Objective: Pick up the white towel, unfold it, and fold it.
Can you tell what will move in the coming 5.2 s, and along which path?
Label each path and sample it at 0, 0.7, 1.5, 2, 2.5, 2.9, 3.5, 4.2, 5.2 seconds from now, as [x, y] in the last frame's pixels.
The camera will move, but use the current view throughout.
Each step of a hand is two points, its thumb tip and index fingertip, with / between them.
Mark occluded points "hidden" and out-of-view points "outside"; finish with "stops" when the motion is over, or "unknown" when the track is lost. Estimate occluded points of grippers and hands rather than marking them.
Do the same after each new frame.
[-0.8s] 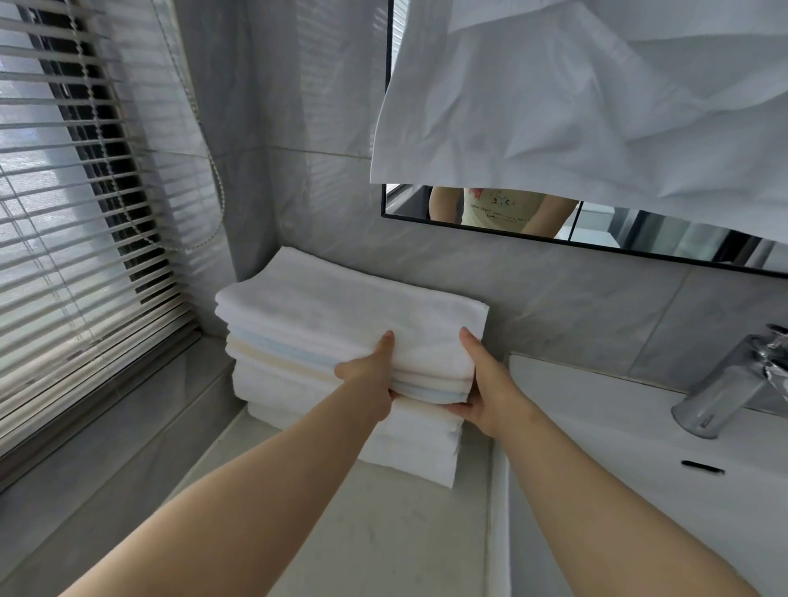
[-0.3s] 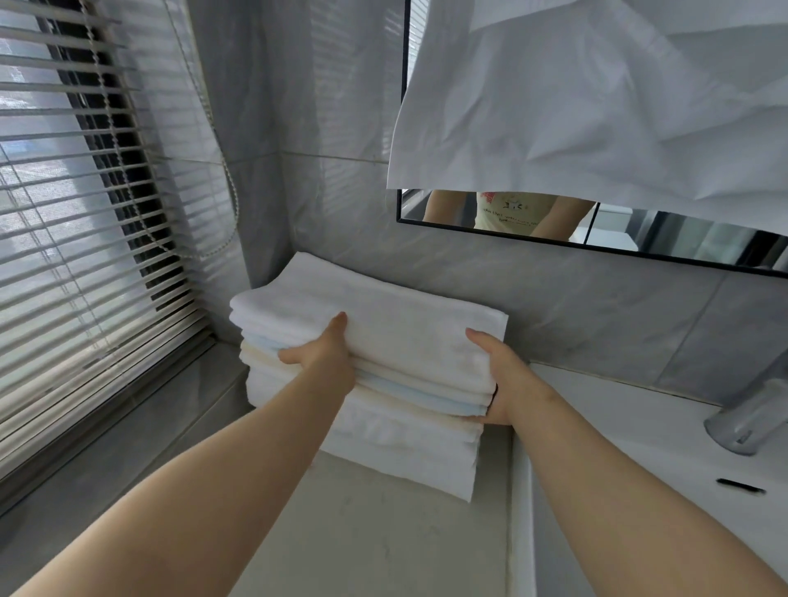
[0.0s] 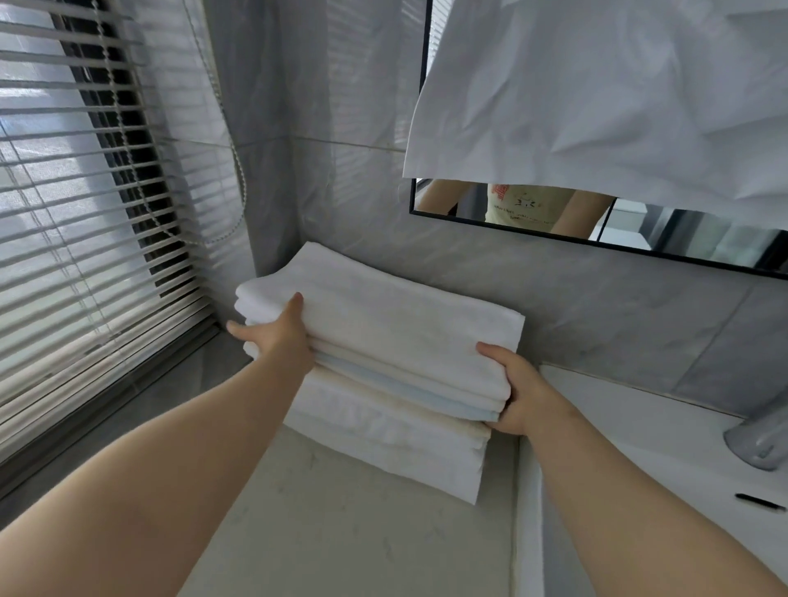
left hand: [301, 286]/[237, 323] [294, 295]/[254, 323] [290, 282]/[259, 297] [292, 299]/[253, 324] [355, 312]/[314, 356] [380, 325]/[363, 372] [370, 310]/[355, 366] [292, 283]/[283, 317] [282, 287]/[254, 316]
right hand: [464, 346]/[459, 361] [474, 339]/[468, 350] [487, 330]/[479, 336] [483, 349]/[479, 363] [489, 357]/[488, 378] [474, 359]/[487, 394] [470, 319]/[472, 345] [477, 339]/[461, 357] [470, 353]/[466, 357]

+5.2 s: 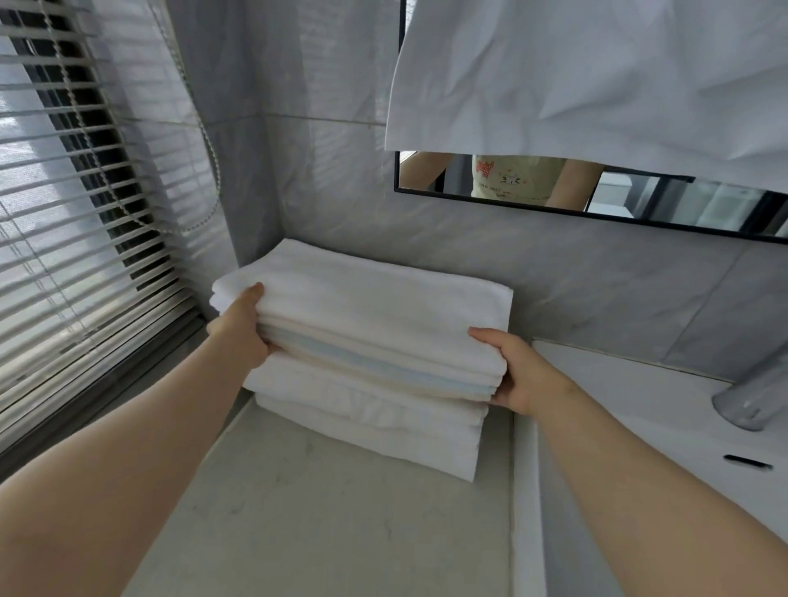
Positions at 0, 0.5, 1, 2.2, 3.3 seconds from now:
left hand: [265, 275]/[238, 306] [271, 284]/[214, 282] [323, 297]/[309, 278] [374, 305]/[379, 275] [382, 310]/[388, 286]
right hand: [462, 332]/[458, 337] [485, 312]/[510, 299] [417, 373]/[425, 317] [455, 332]/[466, 301] [460, 304]/[465, 284]

